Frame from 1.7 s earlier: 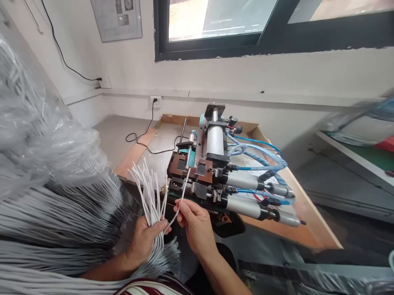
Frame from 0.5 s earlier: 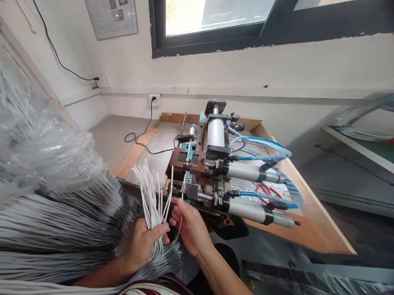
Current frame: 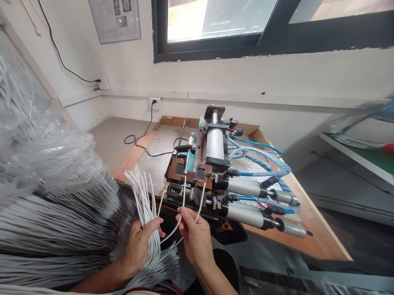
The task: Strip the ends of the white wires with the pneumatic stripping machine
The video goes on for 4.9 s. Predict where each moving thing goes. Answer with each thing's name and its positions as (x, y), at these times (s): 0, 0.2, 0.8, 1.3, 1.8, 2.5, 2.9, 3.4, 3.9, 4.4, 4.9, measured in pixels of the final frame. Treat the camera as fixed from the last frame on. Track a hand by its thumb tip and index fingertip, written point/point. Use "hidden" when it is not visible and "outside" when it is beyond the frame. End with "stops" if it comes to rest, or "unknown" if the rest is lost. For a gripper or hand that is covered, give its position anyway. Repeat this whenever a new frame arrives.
bundle of white wires: (147, 211) (147, 210) (154, 205) (153, 202) (155, 201) (154, 202) (153, 209) (152, 211) (153, 214) (152, 212) (156, 214)
white wire: (200, 209) (202, 204) (202, 207) (212, 201) (195, 206) (210, 201) (209, 211) (202, 202) hidden hidden hidden
white wire: (183, 203) (182, 202) (195, 207) (205, 200) (189, 208) hidden hidden hidden hidden hidden hidden
white wire: hidden (161, 201) (181, 207) (183, 197) hidden hidden hidden hidden hidden hidden hidden
white wire: hidden hidden hidden hidden (172, 201) (181, 200) (200, 208) hidden hidden hidden hidden
white wire: hidden hidden hidden hidden hidden (167, 198) (183, 206) (180, 200) hidden hidden hidden
left hand: (158, 218)/(162, 220) (159, 218)/(162, 220) (168, 215)/(169, 214) (168, 208)/(166, 207) (170, 209)/(168, 207) (168, 208)/(165, 206) (167, 218)/(167, 217) (166, 219)/(165, 215) (167, 225)/(169, 227) (165, 222)/(165, 224) (170, 229)/(171, 229)
right hand: (183, 208)/(179, 210) (182, 204)/(178, 209) (177, 214)/(174, 216) (183, 199)/(180, 204) (169, 219)/(166, 223) (179, 202)/(175, 207) (181, 210)/(177, 213) (181, 202)/(175, 205) (180, 219)/(178, 219) (178, 216)/(177, 220) (173, 221)/(168, 222)

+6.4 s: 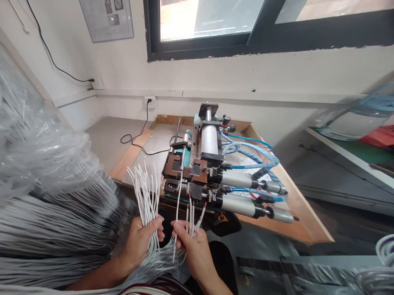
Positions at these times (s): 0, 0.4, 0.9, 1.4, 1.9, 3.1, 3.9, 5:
white wire: hidden hidden hidden (176, 200) (179, 200) (192, 203) (196, 203) hidden
left hand: (160, 218)/(162, 221) (162, 219)/(164, 223) (161, 219)/(161, 217) (169, 223)/(168, 224) (160, 213)/(162, 217) (157, 210)/(162, 211) (161, 207)/(164, 209) (161, 205)/(160, 206)
right hand: (175, 221)/(172, 230) (174, 220)/(173, 227) (170, 239)/(175, 249) (170, 206)/(164, 208) (176, 205)/(171, 210) (175, 202)/(172, 207) (178, 205)/(173, 210) (180, 202)/(178, 210)

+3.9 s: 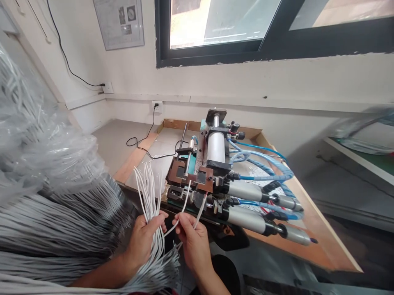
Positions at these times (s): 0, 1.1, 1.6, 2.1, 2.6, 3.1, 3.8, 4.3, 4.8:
bundle of white wires: (151, 209) (150, 210) (152, 209) (152, 207) (154, 208) (154, 218) (149, 216) (150, 213) (151, 213)
white wire: hidden (165, 198) (170, 203) (184, 204) (183, 200) hidden hidden hidden hidden
white wire: hidden hidden hidden hidden hidden hidden (168, 214) (184, 204) (182, 205)
left hand: (163, 215)/(166, 217) (163, 213)/(162, 213) (166, 217)/(165, 216) (164, 212)/(164, 211) (164, 214)/(167, 213) (167, 231)/(167, 228) (166, 226)/(163, 224) (160, 217)/(164, 213) (168, 224)/(167, 222)
right hand: (181, 214)/(175, 218) (183, 211)/(180, 219) (176, 209)/(171, 211) (183, 208)/(180, 211) (182, 203)/(181, 209) (181, 207)/(176, 209) (168, 216)/(163, 219) (184, 205)/(178, 206) (175, 207)/(169, 208)

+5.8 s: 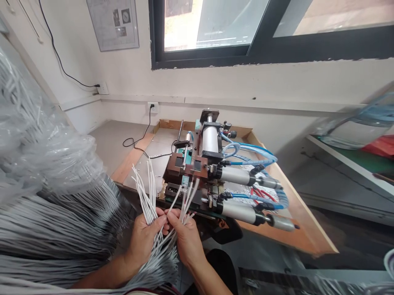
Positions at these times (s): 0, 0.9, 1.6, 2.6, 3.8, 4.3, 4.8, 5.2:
bundle of white wires: (150, 209) (153, 205) (152, 214) (153, 209) (156, 205) (151, 203) (152, 204) (160, 214)
white wire: (172, 205) (180, 197) (179, 215) hidden hidden hidden hidden hidden
white wire: hidden hidden hidden (170, 207) (182, 198) (177, 213) (176, 260) hidden
white wire: hidden hidden hidden hidden hidden hidden (167, 230) (174, 203)
left hand: (164, 216)/(164, 214) (165, 211)/(164, 213) (164, 220)/(165, 220) (169, 218)/(167, 217) (165, 207)/(169, 211) (165, 206)/(165, 205) (161, 207)/(164, 219) (170, 222)/(174, 231)
right hand: (170, 213)/(165, 214) (180, 197)/(174, 200) (178, 224)/(176, 222) (180, 243)/(189, 252) (179, 198)/(180, 207) (176, 217)/(174, 221) (173, 249)/(176, 265) (174, 210)/(166, 209)

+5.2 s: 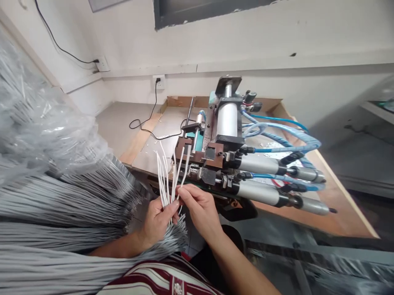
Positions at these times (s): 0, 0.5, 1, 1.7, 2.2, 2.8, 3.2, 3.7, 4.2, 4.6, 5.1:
bundle of white wires: (167, 194) (160, 190) (161, 194) (157, 191) (158, 193) (158, 185) (159, 187) (155, 185) (161, 190) (157, 190) (168, 200)
white wire: (182, 184) (189, 186) (199, 191) hidden hidden hidden hidden hidden hidden hidden hidden
white wire: hidden hidden (181, 179) (191, 190) (188, 190) (209, 181) (206, 179) (211, 182) (211, 181) (218, 185) hidden
white wire: hidden hidden hidden hidden (175, 187) (190, 179) (188, 177) (207, 186) hidden hidden hidden
white wire: hidden hidden hidden hidden hidden hidden (174, 182) (188, 183) (195, 180) hidden hidden
white wire: hidden hidden hidden hidden hidden hidden hidden (168, 177) (179, 182) (188, 184) (187, 181)
left hand: (178, 202)/(183, 210) (167, 195)/(173, 194) (174, 201)/(177, 203) (168, 193)/(172, 196) (172, 196)/(169, 197) (168, 186)/(173, 188) (174, 190)/(173, 189) (165, 186)/(169, 186) (172, 195)/(178, 201) (168, 194)/(174, 197) (178, 209)/(181, 218)
right hand: (182, 191)/(173, 190) (187, 189)/(183, 193) (180, 191)/(175, 196) (187, 200)/(183, 208) (177, 196)/(170, 194) (189, 181)/(186, 185) (187, 179)/(182, 184) (187, 185)/(182, 186) (180, 185)/(175, 189) (187, 187)/(186, 195) (179, 182)/(174, 191)

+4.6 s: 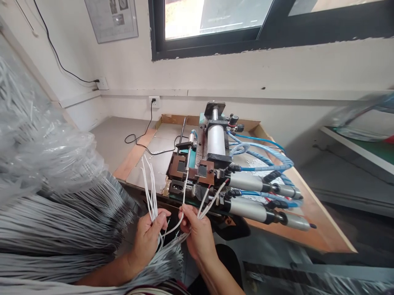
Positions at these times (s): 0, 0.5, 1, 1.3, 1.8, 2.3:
bundle of white wires: (153, 208) (163, 219) (162, 216) (155, 213) (156, 212) (162, 218)
left hand: (164, 213)/(169, 216) (174, 230)/(177, 239) (169, 226)/(171, 227) (161, 219)/(164, 224) (161, 219)/(163, 224) (168, 227)/(170, 231)
right hand: (182, 205)/(181, 213) (175, 201)/(170, 209) (177, 212)/(174, 214) (180, 218)/(174, 220) (179, 217)/(174, 221) (178, 211)/(173, 214)

